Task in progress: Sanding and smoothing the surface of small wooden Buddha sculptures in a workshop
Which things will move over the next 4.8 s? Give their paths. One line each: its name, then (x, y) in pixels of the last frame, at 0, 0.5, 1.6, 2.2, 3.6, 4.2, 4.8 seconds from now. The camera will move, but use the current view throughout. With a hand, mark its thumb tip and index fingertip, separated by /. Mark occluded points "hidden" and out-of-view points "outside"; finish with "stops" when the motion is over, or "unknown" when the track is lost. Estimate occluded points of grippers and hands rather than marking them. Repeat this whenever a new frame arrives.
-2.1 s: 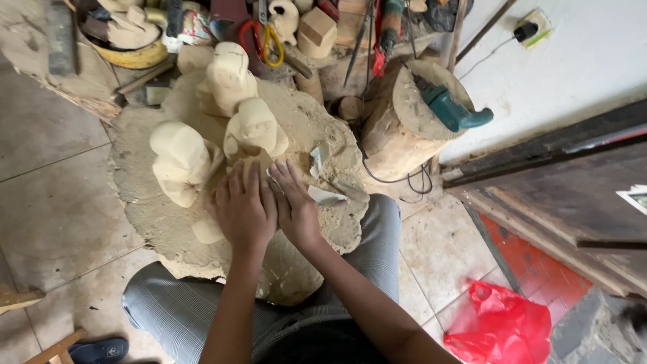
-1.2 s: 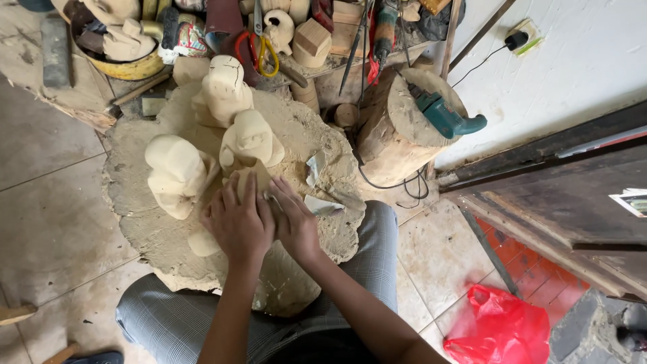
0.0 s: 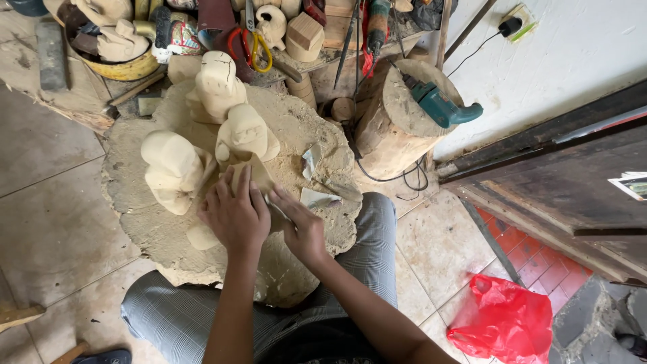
dark brown sandpaper piece: (280, 212) (283, 206) (310, 205) (343, 172) hidden hidden hidden
left hand: (251, 184)/(247, 166) (249, 182)/(246, 168) (266, 188)/(253, 163) (323, 209)/(330, 206) (251, 177)/(244, 160) stops
right hand: (282, 210)/(269, 194) (279, 201)/(270, 186) (314, 205)/(306, 199) (351, 172)/(350, 171) (268, 180)/(265, 155) (262, 182)/(261, 154) (275, 206)/(271, 180)

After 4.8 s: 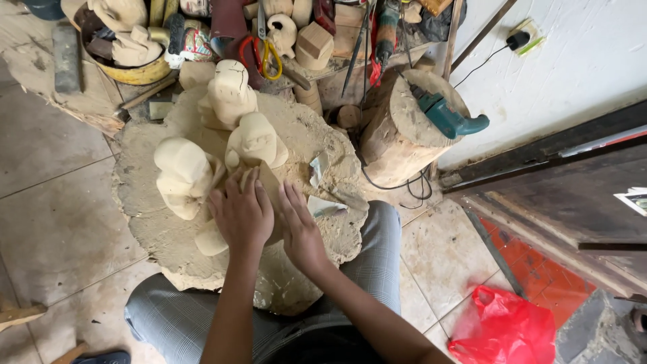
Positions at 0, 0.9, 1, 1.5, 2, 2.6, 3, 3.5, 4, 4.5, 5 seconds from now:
dark brown sandpaper piece: hidden hidden hidden hidden (302, 193) (284, 207) (292, 216) hidden hidden hidden hidden
right hand: (283, 214)/(279, 188) (275, 200)/(272, 171) (285, 219)/(282, 192) (288, 219)/(285, 193) (306, 182)/(295, 172) (282, 198)/(272, 179) (300, 228)/(285, 214) (270, 196)/(267, 165) (283, 200)/(274, 167) (282, 200)/(276, 169) (279, 193)/(271, 163)

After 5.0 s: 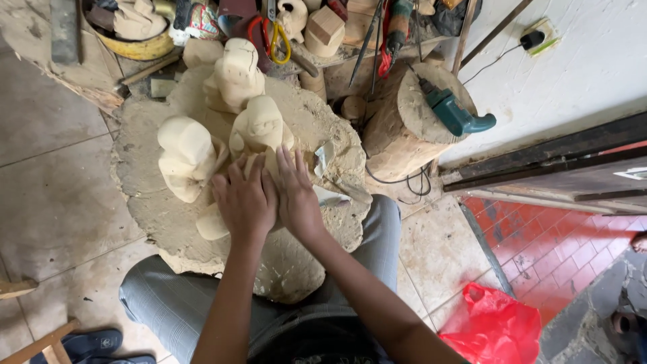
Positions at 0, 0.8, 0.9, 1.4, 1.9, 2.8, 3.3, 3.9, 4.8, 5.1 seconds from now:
dark brown sandpaper piece: hidden hidden hidden hidden (340, 198) (337, 192) (321, 186) (293, 204) (288, 196) (285, 189)
left hand: (264, 172)/(259, 157) (262, 172)/(258, 157) (263, 171)/(259, 155) (263, 172)/(259, 157) (309, 203)/(302, 172) (326, 190)/(319, 177) (282, 175)/(284, 171) (265, 170)/(256, 155) stops
right hand: (285, 181)/(279, 150) (285, 192)/(280, 162) (297, 210)/(285, 180) (293, 209)/(285, 181) (346, 186)/(335, 178) (337, 178)/(335, 173) (313, 184)/(313, 175) (291, 206)/(288, 188) (290, 201)/(282, 185) (287, 188)/(278, 171)

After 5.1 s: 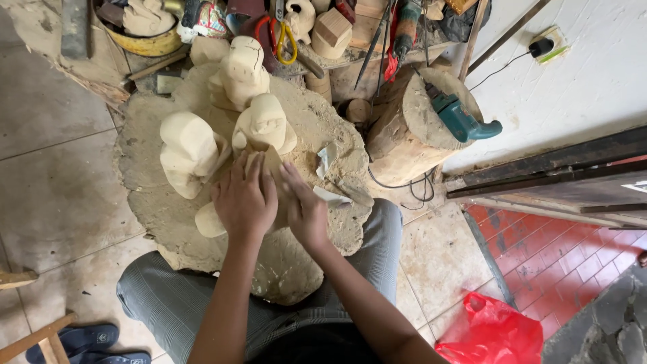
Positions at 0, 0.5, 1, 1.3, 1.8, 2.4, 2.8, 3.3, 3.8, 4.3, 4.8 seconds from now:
dark brown sandpaper piece: (287, 188) (287, 187) (290, 193) (290, 192) (288, 186) (294, 208) (288, 197) (295, 203) (291, 213) (292, 217) (302, 218)
right hand: (289, 187)/(280, 170) (287, 186)/(282, 168) (291, 193)/(286, 174) (290, 193)/(285, 174) (287, 183)/(283, 164) (294, 206)/(290, 187) (287, 193)/(283, 174) (295, 200)/(288, 181) (291, 210)/(285, 191) (292, 214)/(285, 197) (300, 218)/(294, 200)

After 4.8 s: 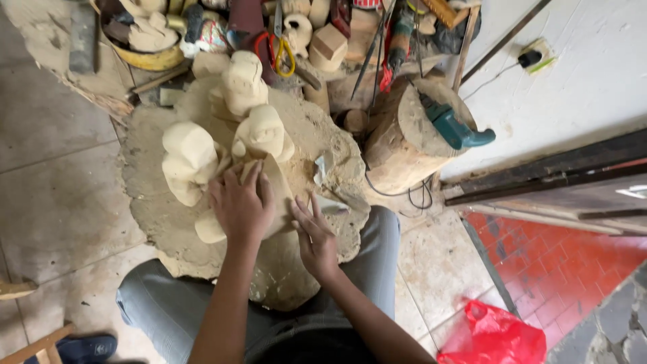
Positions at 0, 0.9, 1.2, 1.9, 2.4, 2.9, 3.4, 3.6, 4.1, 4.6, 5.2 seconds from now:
dark brown sandpaper piece: (298, 221) (348, 197) (348, 190) (334, 203) (310, 188) (293, 196) (293, 191) (291, 191) (292, 187) (305, 188) (341, 177)
broad-backed wooden Buddha sculpture: (245, 201) (250, 202) (250, 202) (250, 202) (250, 202) (245, 203) (248, 202) (248, 202) (252, 203) (250, 205) (258, 207)
left hand: (262, 176)/(257, 165) (305, 206)/(297, 208) (325, 215)/(320, 220) (325, 191)/(322, 179) (295, 180)/(293, 173) (263, 176)/(258, 163) (265, 177)/(260, 163) (280, 194)/(268, 168) (297, 203)/(280, 176) (295, 209)/(290, 180) (317, 195)/(314, 197)
right hand: (296, 222)/(291, 204) (363, 176)/(344, 170) (369, 173)/(347, 164) (334, 176)/(324, 187) (310, 184)/(305, 179) (282, 203)/(284, 188) (284, 193)/(283, 192) (285, 193)/(286, 192) (290, 188)/(293, 190) (299, 179)/(298, 184) (346, 160)/(345, 170)

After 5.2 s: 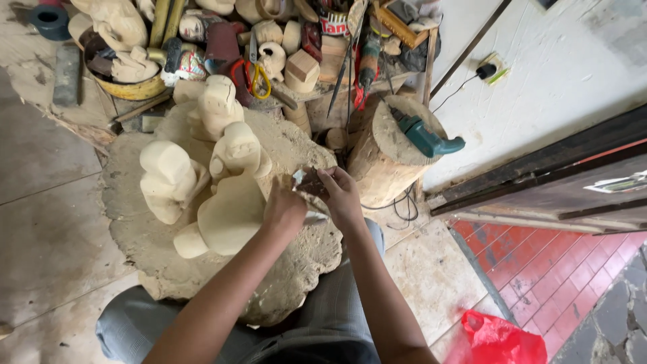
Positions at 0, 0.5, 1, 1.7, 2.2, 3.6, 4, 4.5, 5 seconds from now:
dark brown sandpaper piece: (312, 183) (316, 189) (314, 191) (313, 194) (304, 196) hidden hidden hidden hidden
left hand: (296, 207)/(294, 209) (279, 178)/(283, 190) (287, 170)/(283, 175) (274, 204)/(270, 199) (266, 180)/(263, 180) (238, 183)/(233, 179) (234, 183)/(233, 172) stops
right hand: (315, 167)/(315, 176) (322, 172)/(320, 179) (317, 172)/(318, 179) (317, 177)/(317, 185) (311, 179)/(309, 184) (256, 195)/(252, 170) (264, 203)/(260, 180) (259, 200)/(257, 177) (254, 195)/(254, 173)

